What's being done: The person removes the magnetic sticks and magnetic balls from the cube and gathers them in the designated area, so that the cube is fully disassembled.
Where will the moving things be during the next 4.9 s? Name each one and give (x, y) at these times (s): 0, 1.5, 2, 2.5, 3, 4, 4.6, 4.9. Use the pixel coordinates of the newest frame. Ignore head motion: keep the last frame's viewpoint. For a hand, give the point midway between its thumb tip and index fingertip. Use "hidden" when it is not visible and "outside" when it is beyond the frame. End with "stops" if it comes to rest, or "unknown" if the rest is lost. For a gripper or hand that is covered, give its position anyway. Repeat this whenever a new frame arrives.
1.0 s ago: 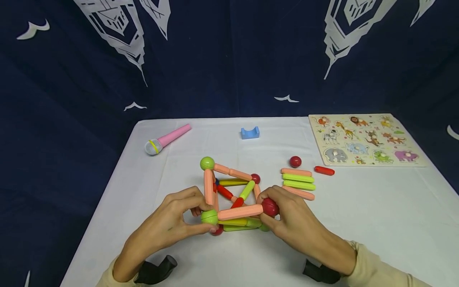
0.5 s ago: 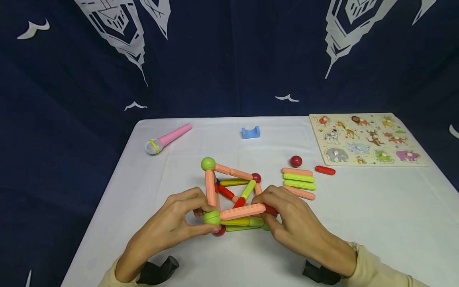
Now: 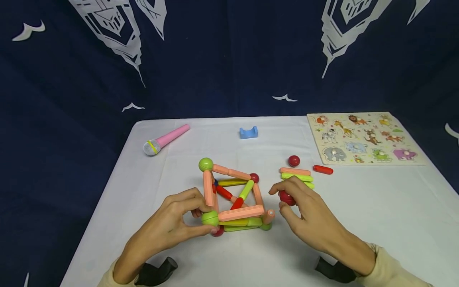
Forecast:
dark red magnetic ball: (287, 197) (305, 158) stops
long pink magnetic stick: (241, 213) (241, 213) (241, 215) (242, 216) (259, 203) (302, 195) stops
right hand: (281, 198) (311, 149) (250, 209) (247, 217) (267, 206) (309, 196) (282, 211) (273, 221)

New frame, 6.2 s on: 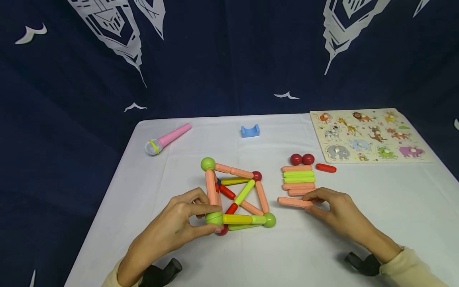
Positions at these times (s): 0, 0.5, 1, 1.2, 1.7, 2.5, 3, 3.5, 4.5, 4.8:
long pink magnetic stick: (296, 203) (307, 198) (304, 198) (303, 198) (298, 199) stops
short red magnetic stick: (232, 209) (232, 209) (232, 209) (232, 209) (225, 207) (224, 204) (238, 192) (259, 181) (328, 172) (327, 170)
right hand: (310, 205) (321, 199) (313, 198) (292, 199) (239, 207) (236, 206) (248, 194) (270, 186) (342, 175) (342, 173)

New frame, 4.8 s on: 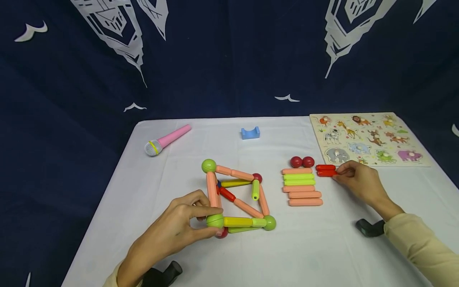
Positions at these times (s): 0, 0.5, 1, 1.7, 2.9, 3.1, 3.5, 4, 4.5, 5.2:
long lime green magnetic stick: (256, 190) (256, 190) (256, 190) (250, 187) (289, 209) (303, 214) (308, 211) (305, 210) (316, 214) (316, 214)
left hand: (226, 224) (226, 224) (226, 224) (226, 224) (226, 223) (226, 223) (226, 224) (226, 223) (220, 191) (216, 164)
right hand: (342, 176) (334, 169) (266, 185) (259, 185) (303, 208) (316, 213) (320, 213) (320, 210) (296, 209) (218, 236)

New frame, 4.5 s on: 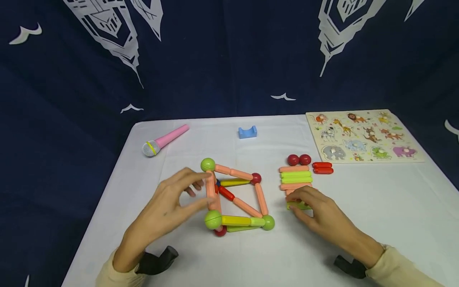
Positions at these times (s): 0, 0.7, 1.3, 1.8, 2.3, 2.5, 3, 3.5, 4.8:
magnetic stick and ball cube structure: (235, 199) (237, 199) (230, 197) (226, 197) (224, 201) stops
green magnetic ball: (213, 220) (213, 221) (224, 223) (249, 208) (254, 200) stops
long pink magnetic stick: (210, 190) (211, 192) (210, 197) (220, 203) (226, 209) (226, 208) (232, 206) (241, 204) (242, 205)
short lime green magnetic stick: (257, 222) hidden hidden (253, 182) (241, 178) stops
left hand: (217, 190) (213, 163) (199, 173) (195, 202) (200, 223) (201, 221) (245, 209) (256, 207) (255, 204)
right hand: (293, 206) (216, 233) (229, 228) (253, 215) (255, 206) (254, 204) stops

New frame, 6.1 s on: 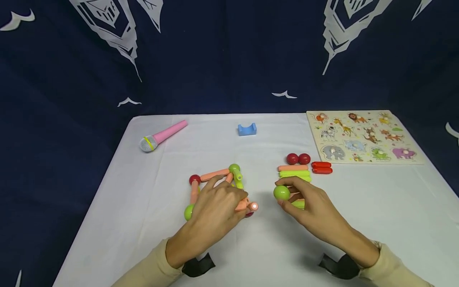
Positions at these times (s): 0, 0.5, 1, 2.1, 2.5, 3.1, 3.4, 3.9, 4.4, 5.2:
green magnetic ball: (282, 193) (318, 161) (314, 154) stops
long pink magnetic stick: (242, 205) (243, 203) (242, 204) (232, 205) (225, 207) (225, 207) (221, 209) (227, 207) (292, 203) (301, 212)
left hand: (251, 207) (251, 206) (249, 205) (239, 209) (216, 212) (204, 215) stops
right hand: (283, 194) (322, 160) (317, 153) (245, 203) (244, 206) (240, 203) (223, 213) (233, 210) (293, 206) (305, 214)

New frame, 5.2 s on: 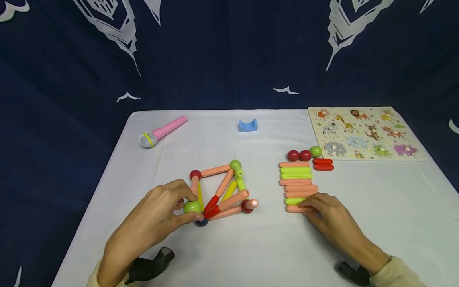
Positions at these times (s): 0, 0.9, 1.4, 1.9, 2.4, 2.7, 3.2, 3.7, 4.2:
short lime green magnetic stick: (239, 172) (238, 172) (237, 167) (263, 166) (326, 172) stops
right hand: (306, 212) (243, 174) (238, 170) (267, 167) (328, 173) (331, 175) (327, 171) (262, 191) (253, 208)

